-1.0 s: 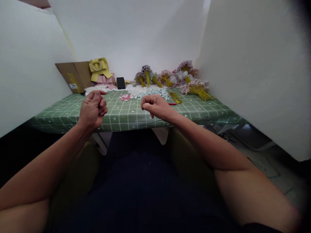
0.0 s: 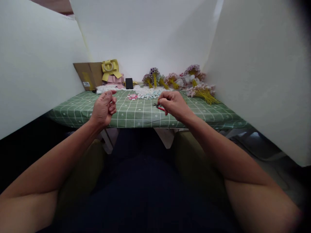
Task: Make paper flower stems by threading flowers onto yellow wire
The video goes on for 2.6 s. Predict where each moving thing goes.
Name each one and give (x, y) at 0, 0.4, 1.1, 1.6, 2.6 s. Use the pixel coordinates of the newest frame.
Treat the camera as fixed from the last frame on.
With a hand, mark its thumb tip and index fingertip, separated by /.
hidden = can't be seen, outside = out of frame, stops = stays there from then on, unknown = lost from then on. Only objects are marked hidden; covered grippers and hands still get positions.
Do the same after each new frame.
yellow wire stem with small paper flower: (138, 96) (148, 77) (147, 66) (159, 65) hidden
left hand: (112, 91)/(114, 92) (117, 97)/(118, 96) (116, 98)/(118, 97) (115, 100)/(117, 99) (139, 114)/(138, 106)
right hand: (161, 103)/(159, 106) (166, 95)/(165, 98) (168, 92)/(168, 95) (175, 88)/(174, 92) (150, 116)/(149, 119)

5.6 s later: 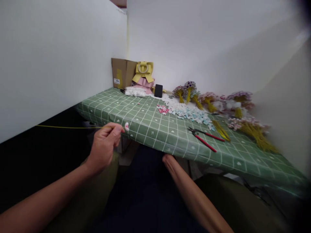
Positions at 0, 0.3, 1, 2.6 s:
yellow wire stem with small paper flower: (83, 127) (108, 119) (160, 120) hidden
left hand: (121, 127)/(122, 132) (139, 125)/(138, 133) (177, 111)/(173, 120) unknown

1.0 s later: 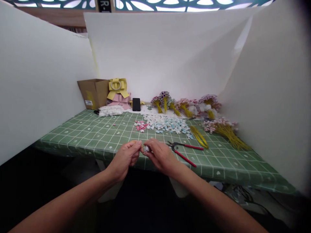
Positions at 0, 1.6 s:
right hand: (144, 152)/(143, 149) (161, 192)/(161, 192)

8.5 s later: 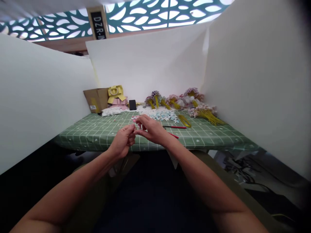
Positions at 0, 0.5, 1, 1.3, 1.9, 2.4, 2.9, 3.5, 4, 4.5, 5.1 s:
yellow wire stem with small paper flower: (125, 139) (123, 140) (130, 144) (128, 142) (131, 141) stops
left hand: (137, 125)/(134, 132) (148, 133)/(145, 140) (144, 129)/(142, 138) (146, 133)/(143, 142) (145, 130)/(142, 141) (144, 130)/(142, 139) (148, 138)/(143, 145) (146, 134)/(143, 143) (143, 129)/(144, 139) (146, 134)/(143, 143) (148, 138)/(144, 145)
right hand: (135, 131)/(136, 125) (147, 129)/(150, 136) (144, 138)/(147, 134) (147, 132)/(149, 139) (146, 137)/(148, 140) (145, 136)/(146, 138) (147, 138)/(150, 145) (149, 137)/(151, 142) (148, 136)/(148, 137) (149, 136)/(150, 139) (150, 138)/(152, 144)

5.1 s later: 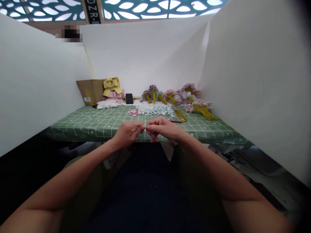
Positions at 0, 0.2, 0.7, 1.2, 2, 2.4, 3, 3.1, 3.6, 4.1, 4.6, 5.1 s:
yellow wire stem with small paper flower: (129, 135) (127, 143) (129, 133) (128, 134) (128, 138) (127, 145) (128, 137) (128, 138) (127, 137) (122, 142) (130, 133) (128, 137)
left hand: (146, 130)/(141, 137) (142, 123)/(141, 133) (144, 128)/(140, 135) (143, 126)/(140, 135) (144, 129)/(140, 136) (141, 123)/(141, 133) (141, 124)/(141, 134) (141, 124)/(141, 134) (141, 125)/(139, 134) (144, 129)/(139, 134) (142, 126)/(140, 135) (141, 125)/(140, 134)
right hand: (148, 130)/(149, 136) (146, 129)/(145, 129) (147, 129)/(147, 133) (147, 129)/(148, 135) (145, 131)/(149, 137) (147, 131)/(145, 132) (146, 130)/(145, 132) (146, 131)/(145, 133) (145, 129)/(146, 131) (145, 129)/(147, 135) (146, 130)/(145, 133) (145, 131)/(144, 132)

